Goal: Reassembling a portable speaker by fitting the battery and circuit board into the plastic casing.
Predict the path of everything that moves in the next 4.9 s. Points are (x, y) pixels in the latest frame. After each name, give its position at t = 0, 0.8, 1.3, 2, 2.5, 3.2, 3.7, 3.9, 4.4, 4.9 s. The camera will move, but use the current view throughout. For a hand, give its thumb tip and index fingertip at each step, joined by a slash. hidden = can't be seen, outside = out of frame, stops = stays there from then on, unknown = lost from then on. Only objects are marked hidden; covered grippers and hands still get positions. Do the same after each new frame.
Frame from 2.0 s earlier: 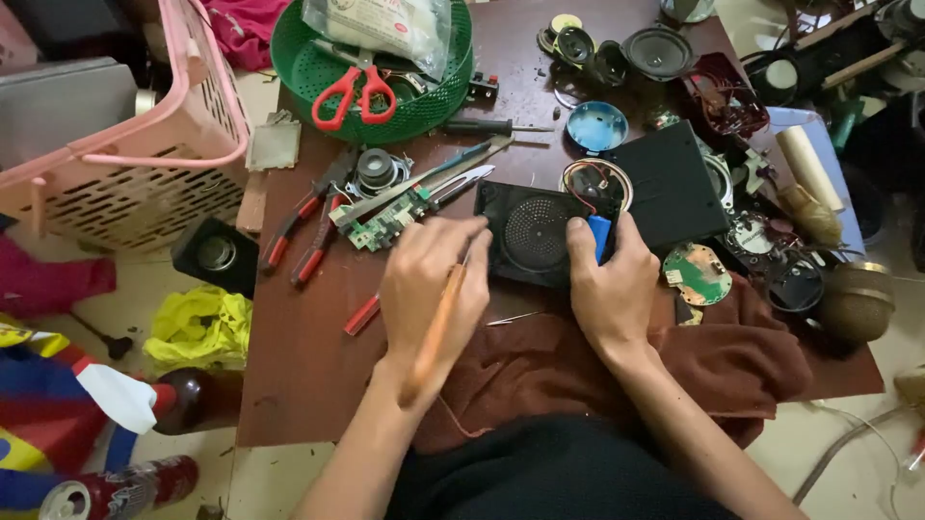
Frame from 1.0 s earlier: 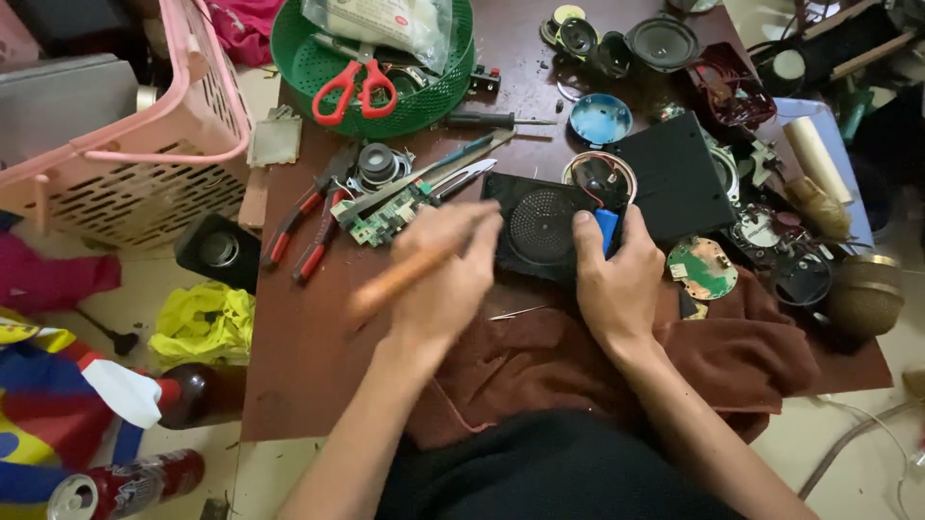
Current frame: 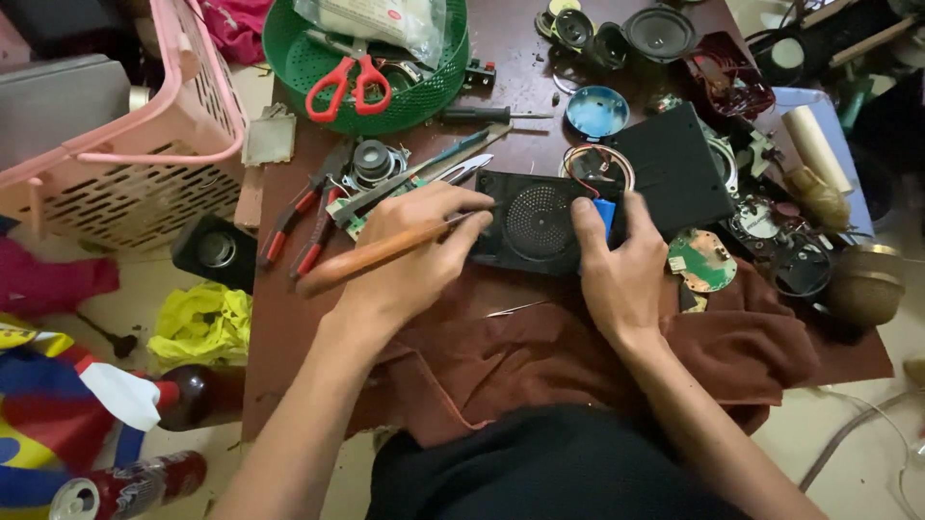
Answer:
wooden-handled knife: (405, 241) (394, 248) (418, 261) (477, 289) (481, 289) (470, 290) (422, 280) (433, 271) (423, 265) (404, 256)
black speaker casing with round grille: (538, 222) (524, 220) (522, 218) (521, 214) stops
blue battery pack with wires: (603, 218) (570, 193) (569, 194) (569, 193) (567, 193) stops
left hand: (484, 212)/(494, 207) (464, 225)/(474, 218) (473, 224)/(483, 216) (491, 235)/(492, 226) (489, 227)/(492, 220) (481, 228)/(483, 220) (467, 222)/(472, 212) (476, 223)/(478, 213) (473, 224)/(474, 223) (469, 227)/(470, 225)
right hand: (580, 205)/(599, 203) (551, 229)/(576, 167) (551, 230)/(575, 167) (549, 228)/(579, 164) (547, 225)/(579, 159) (542, 226)/(575, 164) (529, 232)/(569, 164) (528, 232)/(567, 164) (536, 228)/(570, 166) (539, 224)/(570, 166)

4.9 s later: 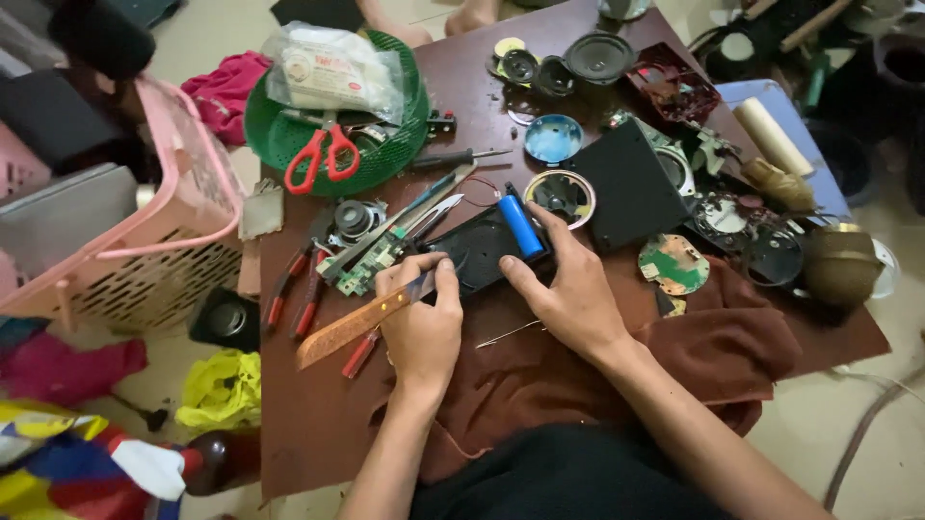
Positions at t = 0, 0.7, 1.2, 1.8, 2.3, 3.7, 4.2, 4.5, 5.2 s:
wooden-handled knife: (387, 305) (375, 293) (384, 299) (367, 312) (393, 333) (462, 347) (460, 352) (461, 349) (455, 345)
black speaker casing with round grille: (486, 247) (478, 270) (485, 269) (488, 271) (510, 256) (518, 241) (516, 239) (511, 239) (497, 235)
blue battery pack with wires: (520, 225) (520, 247) (522, 253) (536, 253) (564, 253) (576, 259) (571, 260) (566, 260) (547, 262)
left hand: (444, 269)/(446, 266) (433, 269)/(437, 264) (427, 271)/(429, 263) (416, 259)/(432, 264) (440, 268)/(448, 272) (477, 289)/(477, 286) (470, 292)/(468, 294) (467, 285)/(465, 285) (477, 252)/(465, 241)
right hand: (504, 259)/(527, 199) (501, 264)/(528, 214) (505, 261)/(525, 211) (524, 262)/(536, 209) (545, 258)/(567, 207) (559, 251)/(582, 221) (556, 252)/(579, 221) (549, 253)/(570, 219) (522, 251)/(552, 225)

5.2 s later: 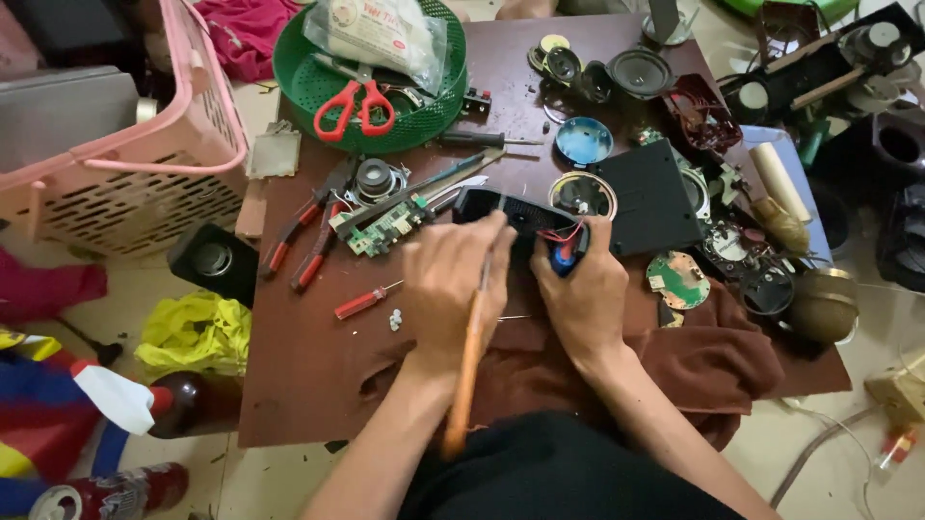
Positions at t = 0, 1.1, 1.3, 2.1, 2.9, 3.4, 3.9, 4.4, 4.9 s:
wooden-handled knife: (476, 318) (516, 336) (455, 339) (450, 307) (439, 302) (411, 311) (398, 332) (404, 310) (367, 262)
black speaker casing with round grille: (520, 222) (519, 224) (517, 224) (516, 225) (502, 221) (517, 218) (511, 222) (502, 225) (506, 230)
left hand: (513, 231)/(503, 218) (559, 255)/(555, 248) (502, 246)/(498, 237) (495, 261)/(497, 259) (489, 257)/(490, 267) (471, 253)/(480, 266) (422, 254)/(438, 237) (448, 245)/(455, 239) (456, 237)/(463, 241)
right hand: (541, 243)/(575, 222) (550, 250)/(578, 228) (539, 244)/(573, 226) (537, 249)/(557, 234) (548, 267)/(547, 194) (530, 251)/(569, 198) (501, 270)/(581, 190) (497, 278)/(556, 195) (495, 282)/(557, 195)

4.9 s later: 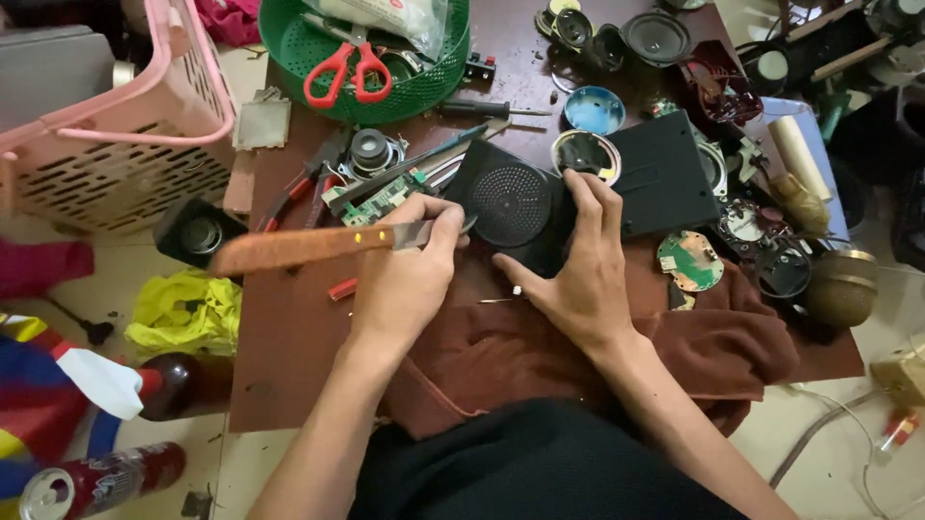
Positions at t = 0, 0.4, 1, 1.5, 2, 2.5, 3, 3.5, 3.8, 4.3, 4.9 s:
wooden-handled knife: (361, 238) (354, 238) (434, 278) (437, 277) (440, 281) (457, 281) (449, 289) (470, 300) (466, 297) (413, 259) (393, 272)
black speaker casing with round grille: (512, 205) (515, 204) (518, 203) (518, 203) (519, 201) (520, 198) stops
left hand: (458, 213)/(465, 217) (444, 209)/(451, 211) (501, 210)/(506, 210) (497, 209)/(504, 206) (507, 211)/(510, 210) (504, 206)/(505, 201) (504, 206)/(504, 203) (523, 221)/(527, 216) (524, 215)/(522, 209) (502, 204)/(507, 200) (475, 217)/(481, 221)
right hand: (499, 261)/(568, 167) (501, 258)/(573, 171) (503, 255)/(574, 169) (505, 258)/(575, 171) (510, 256)/(576, 171) (513, 253)/(579, 170) (515, 249)/(582, 168) (521, 251)/(585, 165) (521, 250)/(586, 167) (512, 244)/(590, 164) (505, 242)/(523, 190)

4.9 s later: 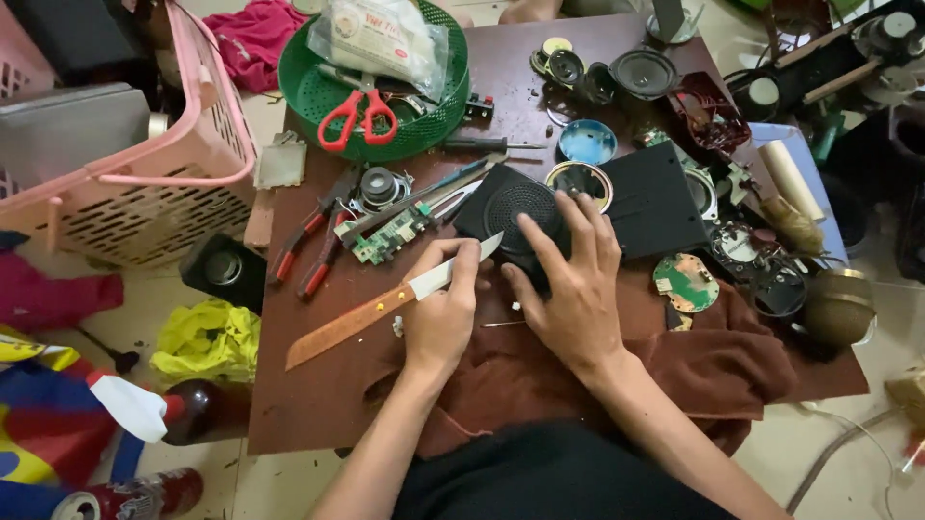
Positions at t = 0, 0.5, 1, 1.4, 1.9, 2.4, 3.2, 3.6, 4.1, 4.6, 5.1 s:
wooden-handled knife: (400, 296) (414, 295) (457, 223) (441, 270) (455, 308) (451, 298) (426, 314) (420, 312) (424, 328) (437, 338) (461, 296)
black speaker casing with round grille: (522, 221) (521, 218) (524, 222) (524, 222) (524, 222) (506, 205) (476, 221) (474, 224) (493, 244) (513, 271) (528, 271)
blue battery pack with wires: hidden hidden hidden hidden hidden hidden hidden (546, 235) (514, 194) stops
left hand: (476, 244)/(483, 247) (494, 255)/(500, 276) (527, 268)/(529, 291) (526, 275)/(513, 249) (513, 282)/(493, 276) (503, 224)/(475, 234) (459, 234)/(446, 223) (457, 256)/(446, 261) (466, 251)/(469, 244) (493, 288)/(471, 302) (517, 290)/(483, 301)
right hand: (506, 266)/(520, 217) (530, 256)/(528, 248) (586, 243)/(582, 247) (559, 252)/(555, 257) (581, 273)/(604, 216) (539, 274)/(577, 213) (513, 277)/(526, 231) (541, 256)/(549, 222) (561, 252)/(535, 215) (549, 251)/(552, 229) (534, 253)/(566, 228)

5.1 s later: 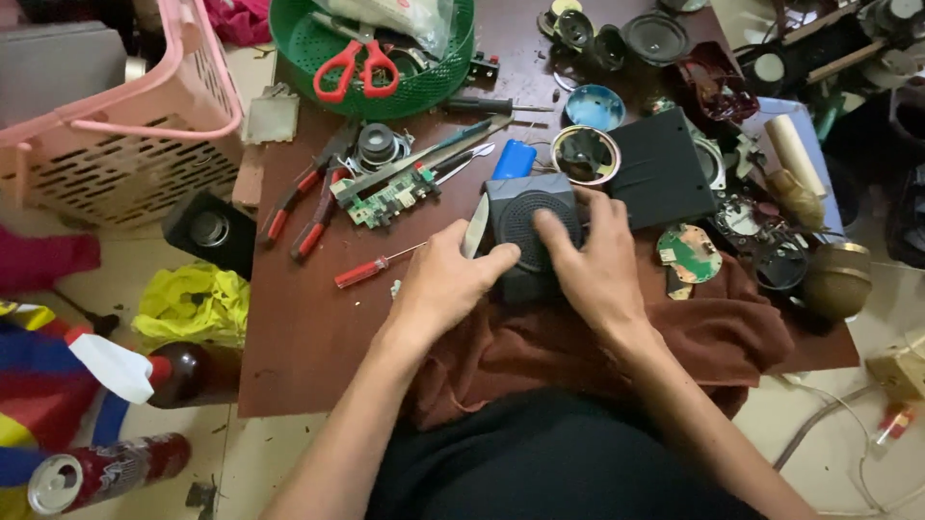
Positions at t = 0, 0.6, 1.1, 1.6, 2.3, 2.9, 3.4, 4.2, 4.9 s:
wooden-handled knife: (462, 260) (457, 250) (406, 250) (376, 299) (397, 313) (386, 295) (387, 305) (378, 297) (388, 327)
left hand: (522, 254)/(484, 266) (483, 219)/(483, 198) (481, 206)/(486, 191) (480, 206)/(484, 199) (489, 206)/(490, 196) (469, 198)/(479, 208) (483, 204)/(488, 207) (483, 200)/(484, 196) (486, 222)/(486, 210)
right hand: (539, 218)/(571, 194) (498, 293)/(584, 179) (504, 286)/(580, 179) stops

